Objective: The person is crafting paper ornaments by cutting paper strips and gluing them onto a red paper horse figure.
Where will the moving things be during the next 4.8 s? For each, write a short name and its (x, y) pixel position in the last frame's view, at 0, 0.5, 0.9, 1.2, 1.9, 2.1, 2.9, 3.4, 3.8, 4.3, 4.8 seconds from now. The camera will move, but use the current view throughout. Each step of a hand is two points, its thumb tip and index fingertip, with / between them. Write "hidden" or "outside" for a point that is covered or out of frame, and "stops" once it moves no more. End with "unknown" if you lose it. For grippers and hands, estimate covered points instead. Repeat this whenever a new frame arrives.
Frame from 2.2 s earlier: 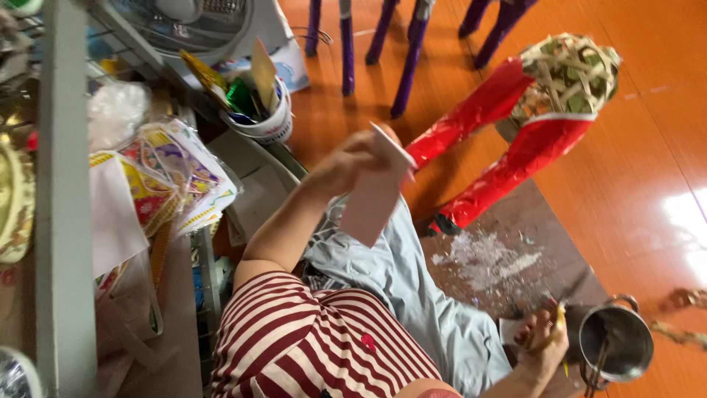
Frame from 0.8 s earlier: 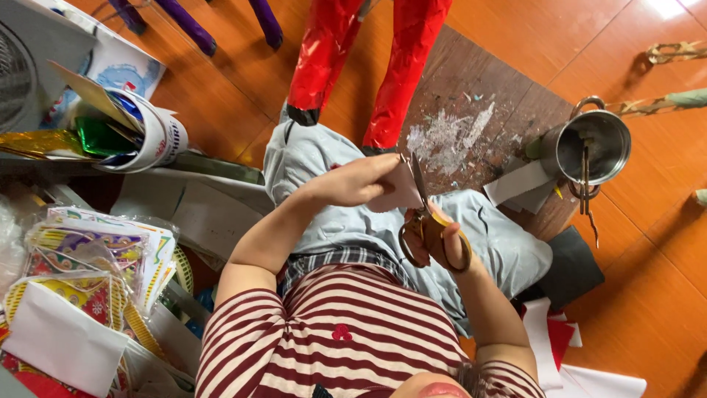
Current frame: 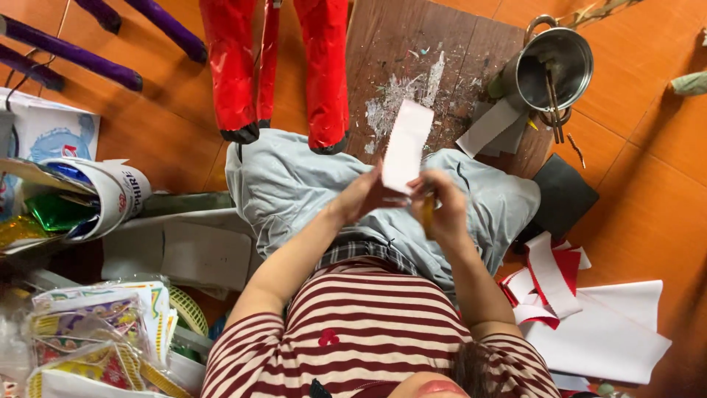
gold-handled scissors: (428, 210) (431, 210) (446, 209) (447, 209) (427, 203) (427, 157) (468, 124) stops
wooden glue brush: (551, 102) (551, 102) (551, 102) (551, 102) (551, 102) (551, 102) (551, 102) (548, 118) (541, 116) (461, 155) (389, 138)
stack of red-and-white paper strips: (405, 147) (403, 167) (417, 169) (430, 163) (440, 160) (405, 165) (453, 147) (422, 115) (437, 118) (425, 118) (425, 118)
red paper strip with white back: hidden hidden hidden hidden hidden hidden hidden (392, 119) (393, 126) (378, 136) (384, 143)
left hand: (379, 161)/(407, 172) (393, 144)/(403, 156) (388, 147)/(400, 159) (385, 145)/(396, 164) (390, 173)/(385, 187) (377, 162)/(378, 159) (401, 176)/(399, 161) (386, 154)/(377, 146) (380, 159)/(374, 148) (374, 163)/(372, 155) (376, 164)/(374, 158)
right hand: (415, 188)/(424, 176) (424, 232)/(411, 209) (462, 227)/(424, 204) (464, 226)/(424, 207) (442, 194)/(409, 196) (414, 162)/(416, 168) (468, 115)/(458, 102) (536, 139)/(549, 142) (540, 145)/(542, 138) (471, 167)/(466, 163) (407, 172)/(401, 153)

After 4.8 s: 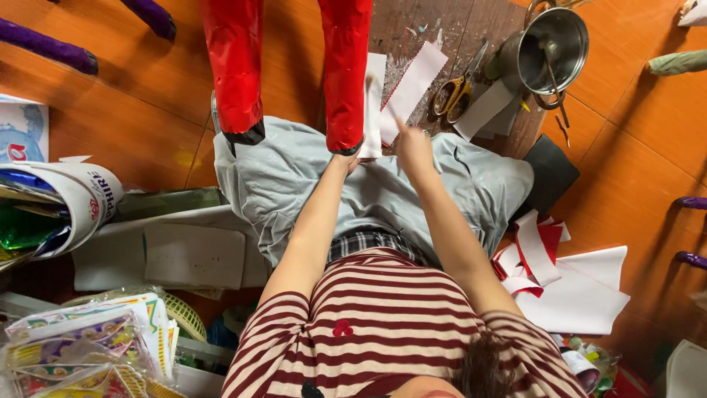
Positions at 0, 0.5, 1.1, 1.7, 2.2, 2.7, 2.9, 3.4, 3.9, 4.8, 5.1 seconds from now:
wooden glue brush: (387, 105) (398, 168) (410, 83) (426, 88) (550, 62) (579, 102) stops
red paper strip with white back: (373, 105) (375, 102) (369, 104) (368, 106) (378, 95) (392, 109) (393, 115) (394, 118) (424, 127) (421, 136) (376, 80)
left hand: (367, 129)/(364, 122) (362, 129)/(362, 123) (366, 132)/(374, 130) (367, 136)/(374, 134) (376, 115)/(387, 114) (388, 104)/(400, 101) (389, 104)/(402, 101) (394, 109)/(406, 108) (404, 127)/(407, 105) (407, 156)/(414, 146) (302, 104)/(296, 92)
right hand: (403, 139)/(396, 118) (413, 198)/(408, 188) (400, 122)/(392, 102) (412, 122)/(408, 105) (546, 62)/(540, 57) (408, 149)/(403, 140) (411, 155)/(404, 146) (417, 150)/(413, 142) (449, 126)/(446, 121) (427, 148)/(427, 123) (447, 98)/(447, 86)

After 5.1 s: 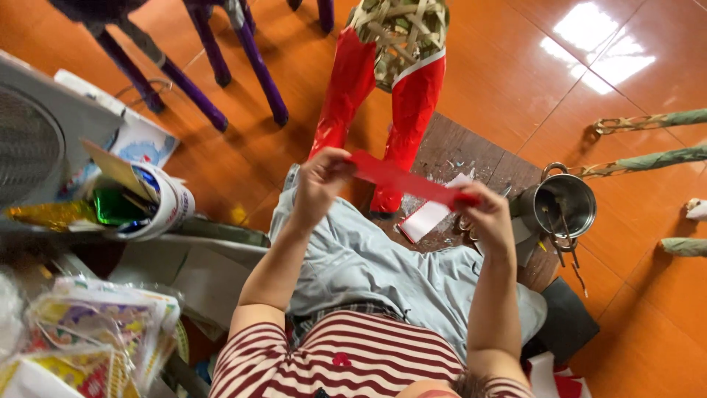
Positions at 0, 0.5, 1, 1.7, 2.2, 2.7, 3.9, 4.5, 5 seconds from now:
wooden glue brush: (551, 234) (551, 234) (551, 234) (551, 234) (551, 234) (551, 234) (551, 234) (525, 208) (431, 190)
stack of red-and-white paper strips: (429, 217) (429, 217) (429, 217) (429, 217) (429, 217) (429, 217) (444, 198) (444, 178) (444, 178)
red paper strip with white back: (407, 181) (411, 58) (408, 71) (406, 69) (404, 67) (395, 77) (365, 52) stops
red paper horse figure: (389, 66) (389, 66) (408, 70) (402, 73) (401, 72) (391, 85) (348, 131) stops
left hand: (353, 169)/(352, 160) (329, 37)/(338, 48) (339, 51)/(346, 63) (349, 55)/(369, 61) (330, 50)/(335, 37) (311, 67)/(334, 59) (415, 212)/(414, 214) (399, 205)/(395, 201) (399, 222)/(402, 219)
right hand: (457, 205)/(457, 196) (467, 74)/(459, 76) (461, 88)/(455, 96) (458, 82)/(425, 78) (463, 96)/(469, 77) (451, 104)/(442, 83) (405, 224)/(410, 214) (533, 227)/(532, 227) (449, 228)/(451, 216)

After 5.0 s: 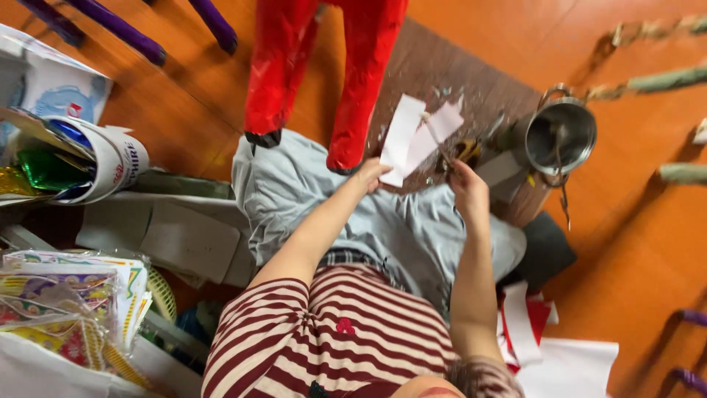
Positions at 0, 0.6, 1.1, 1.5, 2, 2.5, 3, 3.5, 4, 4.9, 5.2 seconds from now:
wooden glue brush: (437, 142) (422, 170) (428, 200) (435, 131) (435, 136) (554, 145) (545, 154) stops
red paper strip with white back: (401, 138) (401, 145) (406, 144) (409, 149) (413, 135) (417, 133) (434, 145) (436, 157) outside outside outside
red paper horse figure: (323, 50) (323, 50) (323, 50) (323, 50) (323, 50) (323, 50) (323, 50) (323, 50) (323, 50) outside outside
left hand: (395, 164)/(398, 159) (390, 170)/(399, 170) (392, 161)/(401, 163) (395, 169)/(408, 172) (403, 152)/(413, 153) (410, 142)/(419, 142) (426, 135)/(440, 141) (428, 158)/(431, 150) outside outside outside
right hand: (451, 176)/(454, 161) (427, 206)/(423, 197) (431, 243)/(424, 230) (432, 171)/(428, 152) (439, 160)/(438, 149) (564, 156)/(550, 137) (444, 166)/(445, 161) (432, 166)/(444, 138) outside outside outside

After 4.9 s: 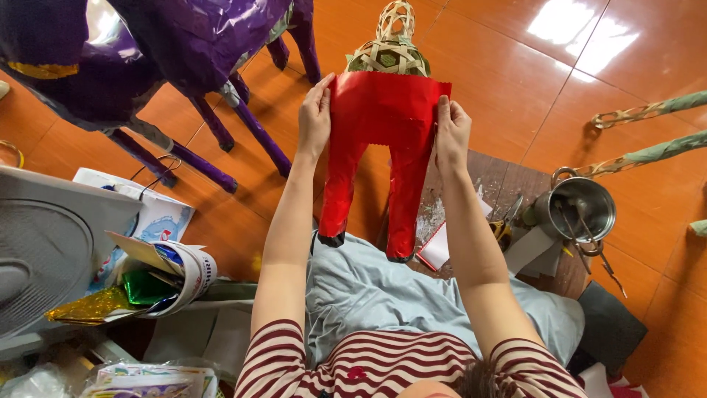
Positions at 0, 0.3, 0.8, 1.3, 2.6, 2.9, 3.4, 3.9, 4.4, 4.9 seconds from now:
wooden glue brush: (573, 238) (573, 238) (573, 238) (573, 238) (573, 238) (573, 238) (576, 216) (445, 220) (430, 274) (444, 220)
stack of red-and-white paper strips: (439, 243) (439, 243) (439, 243) (439, 243) (455, 234) (453, 224) stops
red paper strip with white back: (389, 95) (387, 95) (383, 97) (387, 103) (374, 78) stops
red paper strip with white back: hidden hidden hidden hidden hidden (441, 232) (428, 229) stops
red paper horse figure: (382, 119) (384, 120) (382, 122) (385, 128) (369, 182) stops
left hand: (328, 85)/(333, 73) (330, 86)/(342, 77) (322, 96)/(319, 83) (327, 106)/(339, 92) (406, 257)/(409, 260) (431, 245)/(436, 250) (422, 251)/(430, 250) (419, 259)/(424, 256) (417, 255)/(420, 256) (415, 253)/(423, 254)
right hand: (446, 96)/(431, 109) (446, 100)/(439, 102) (447, 111)/(462, 92) (439, 116)/(433, 92) (440, 260)/(439, 259) (447, 262)/(451, 254) (580, 248)/(578, 245) (466, 249)/(457, 238) (454, 310)/(450, 302) (461, 259)/(455, 241)

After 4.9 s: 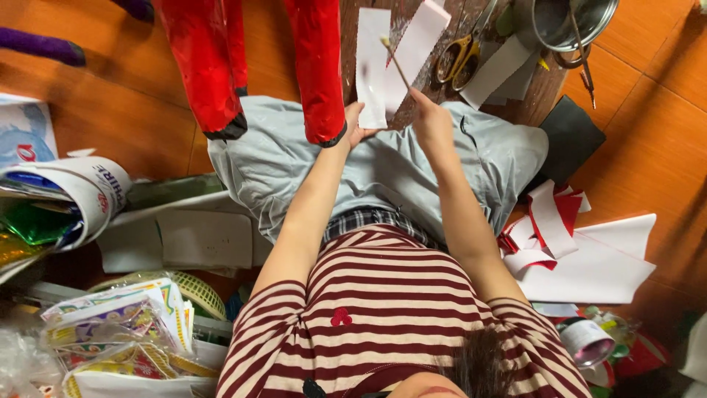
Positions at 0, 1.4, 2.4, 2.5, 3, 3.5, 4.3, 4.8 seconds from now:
wooden glue brush: (398, 66) (528, 75) (576, 36) stops
red paper strip with white back: (372, 69) (377, 64) (415, 24) outside outside outside outside outside
red paper horse figure: (254, 50) (254, 50) (254, 50) (254, 50) (254, 50) outside outside outside
left hand: (363, 102)/(372, 99) (369, 82)/(382, 75) (371, 25)/(367, 11) outside unknown
right hand: (420, 110)/(412, 87) (529, 127)/(528, 117) (435, 47)/(438, 22) outside outside outside outside outside

